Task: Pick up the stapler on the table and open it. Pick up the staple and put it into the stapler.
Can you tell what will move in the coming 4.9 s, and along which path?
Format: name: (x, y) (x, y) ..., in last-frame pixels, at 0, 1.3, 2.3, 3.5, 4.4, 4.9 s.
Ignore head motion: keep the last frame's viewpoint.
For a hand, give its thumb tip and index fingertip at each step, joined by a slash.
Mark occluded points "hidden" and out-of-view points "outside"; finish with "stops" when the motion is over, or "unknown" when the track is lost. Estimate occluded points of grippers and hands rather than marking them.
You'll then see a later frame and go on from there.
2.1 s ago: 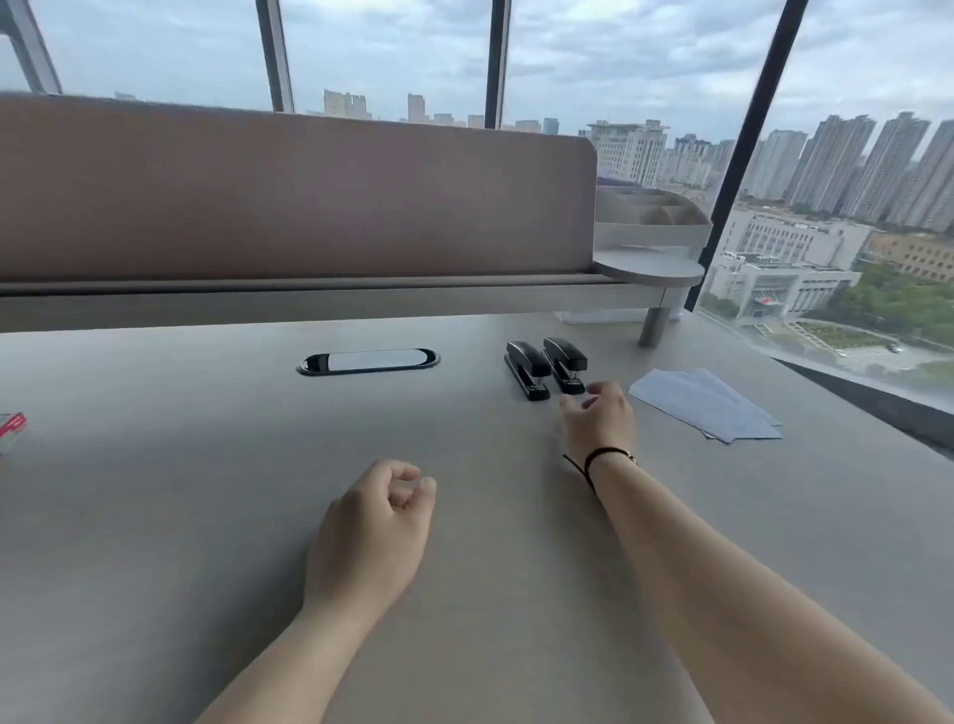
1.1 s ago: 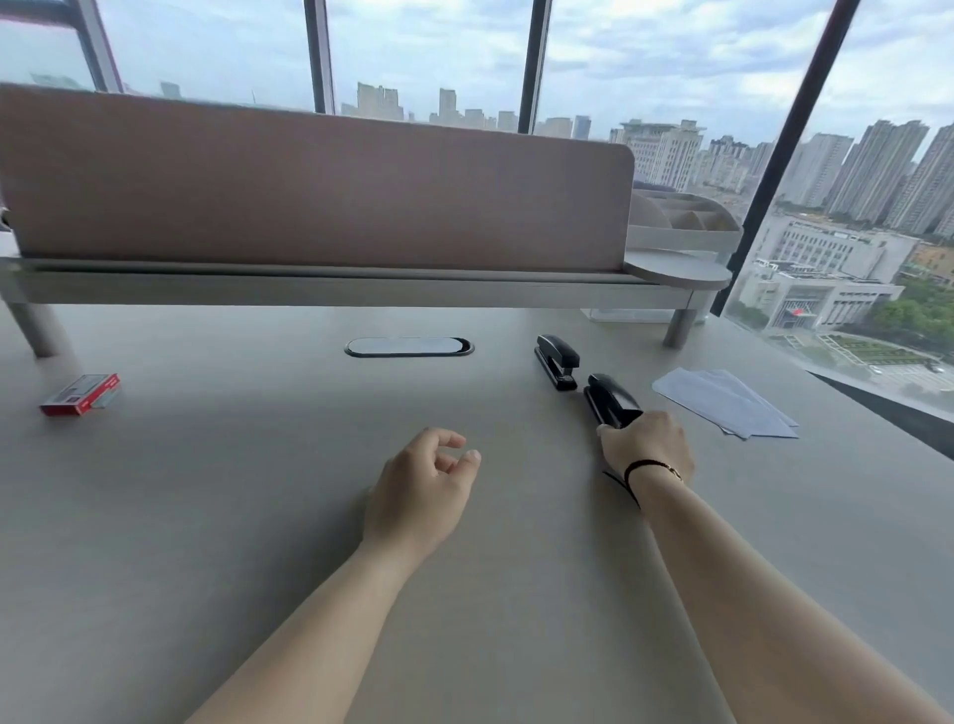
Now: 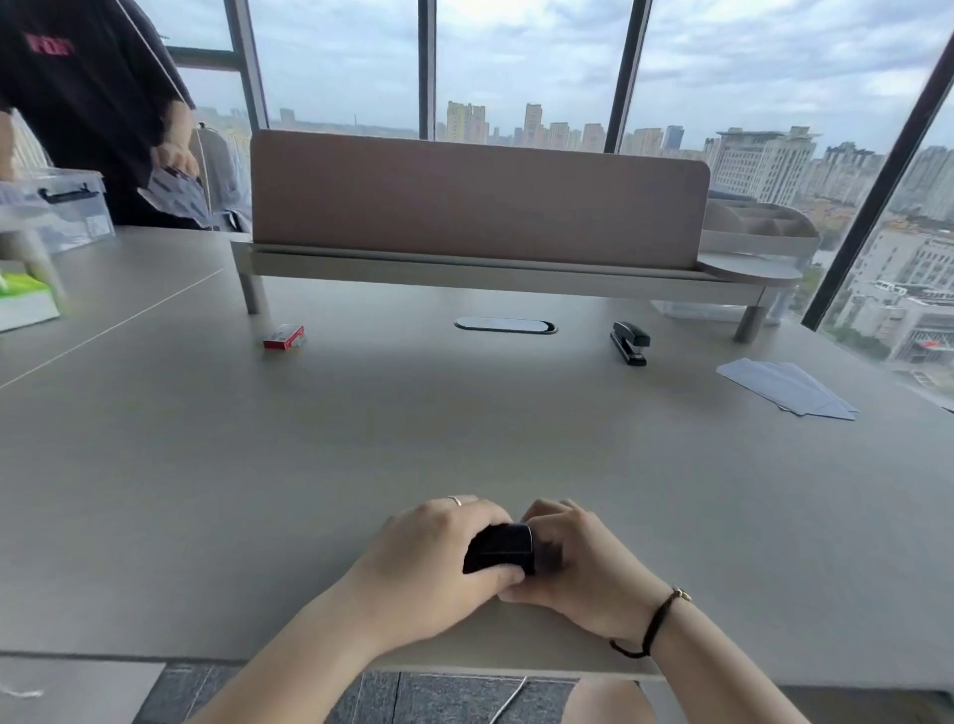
black stapler: (502, 549) (440, 561) (444, 568) stops
silver strip of staples: hidden hidden hidden (307, 341) (385, 359) (471, 495)
left hand: (525, 564)/(518, 519) (319, 577)/(326, 526) (337, 460)/(329, 462) (273, 351)/(262, 341) (377, 369)/(384, 358) (464, 503)/(472, 488)
right hand: (497, 591)/(518, 568) (500, 592)/(506, 568) (476, 489)/(472, 474) (289, 341)/(303, 340) (376, 353)/(376, 371) (481, 495)/(479, 487)

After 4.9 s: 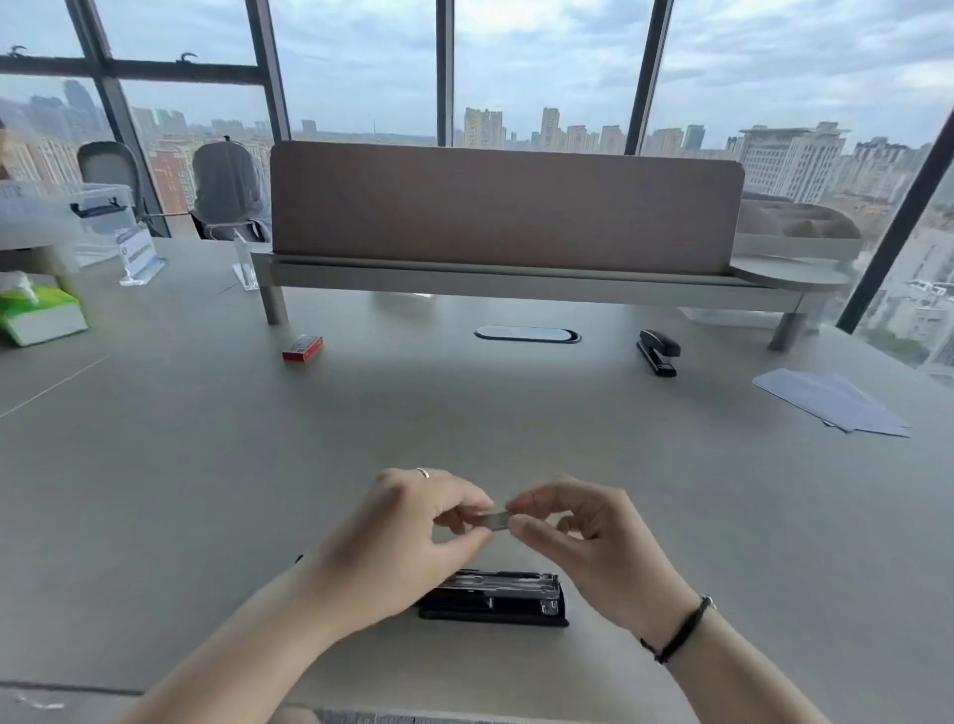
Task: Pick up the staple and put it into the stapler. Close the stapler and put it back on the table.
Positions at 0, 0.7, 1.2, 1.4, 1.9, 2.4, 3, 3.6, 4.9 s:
black stapler: (470, 597) (470, 597) (468, 596) (472, 598) (467, 593) (461, 586) (498, 577) (496, 586) (519, 560)
silver strip of staples: (495, 521) (502, 579) (510, 582) (532, 583) (528, 581) (528, 581) hidden hidden hidden
left hand: (488, 533)/(497, 515) (489, 591)/(492, 584) (489, 596)/(500, 593) (497, 591)/(527, 580) (439, 613)/(460, 544) (364, 592)/(377, 525) (507, 601)/(514, 554) (505, 604)/(515, 562) (521, 630)/(535, 603)
right hand: (506, 523)/(504, 514) (508, 591)/(511, 578) (521, 607)/(521, 573) (531, 611)/(531, 569) (527, 611)/(530, 581) (523, 610)/(529, 604) (530, 612)/(544, 563) (538, 591)/(553, 579) (535, 645)/(526, 589)

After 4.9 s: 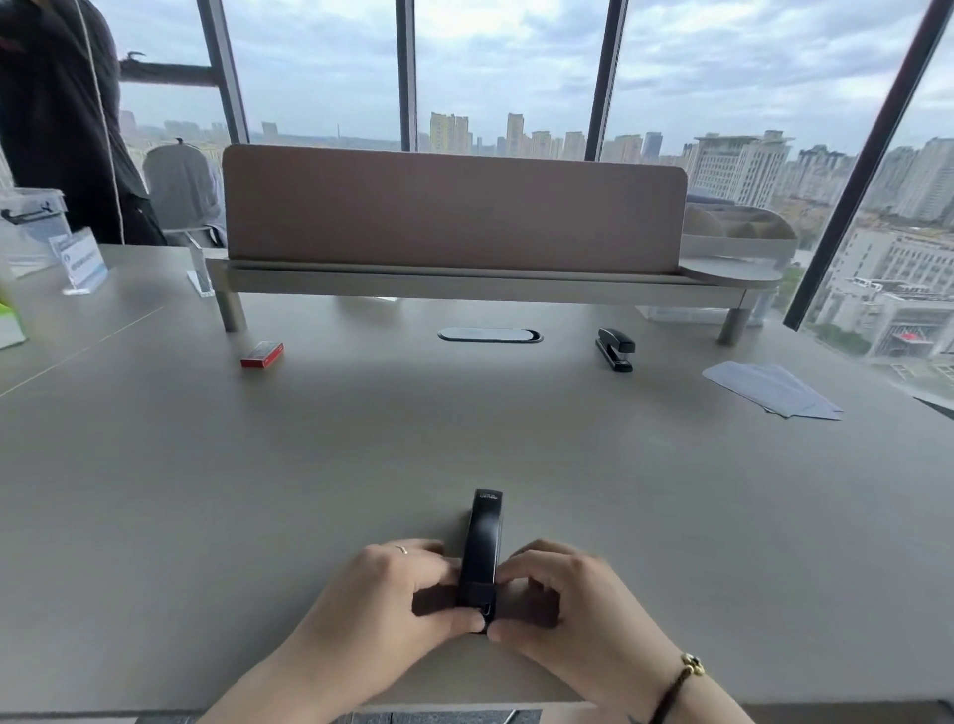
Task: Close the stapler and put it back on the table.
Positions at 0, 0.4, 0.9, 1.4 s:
black stapler: (481, 555) (542, 463) (590, 371) (598, 348)
left hand: (480, 621)/(493, 594) (544, 503)/(554, 488) (597, 396)/(590, 398) (603, 367)/(595, 372)
right hand: (493, 634)/(485, 582) (555, 508)/(543, 490) (608, 402)/(600, 392) (616, 372)/(609, 367)

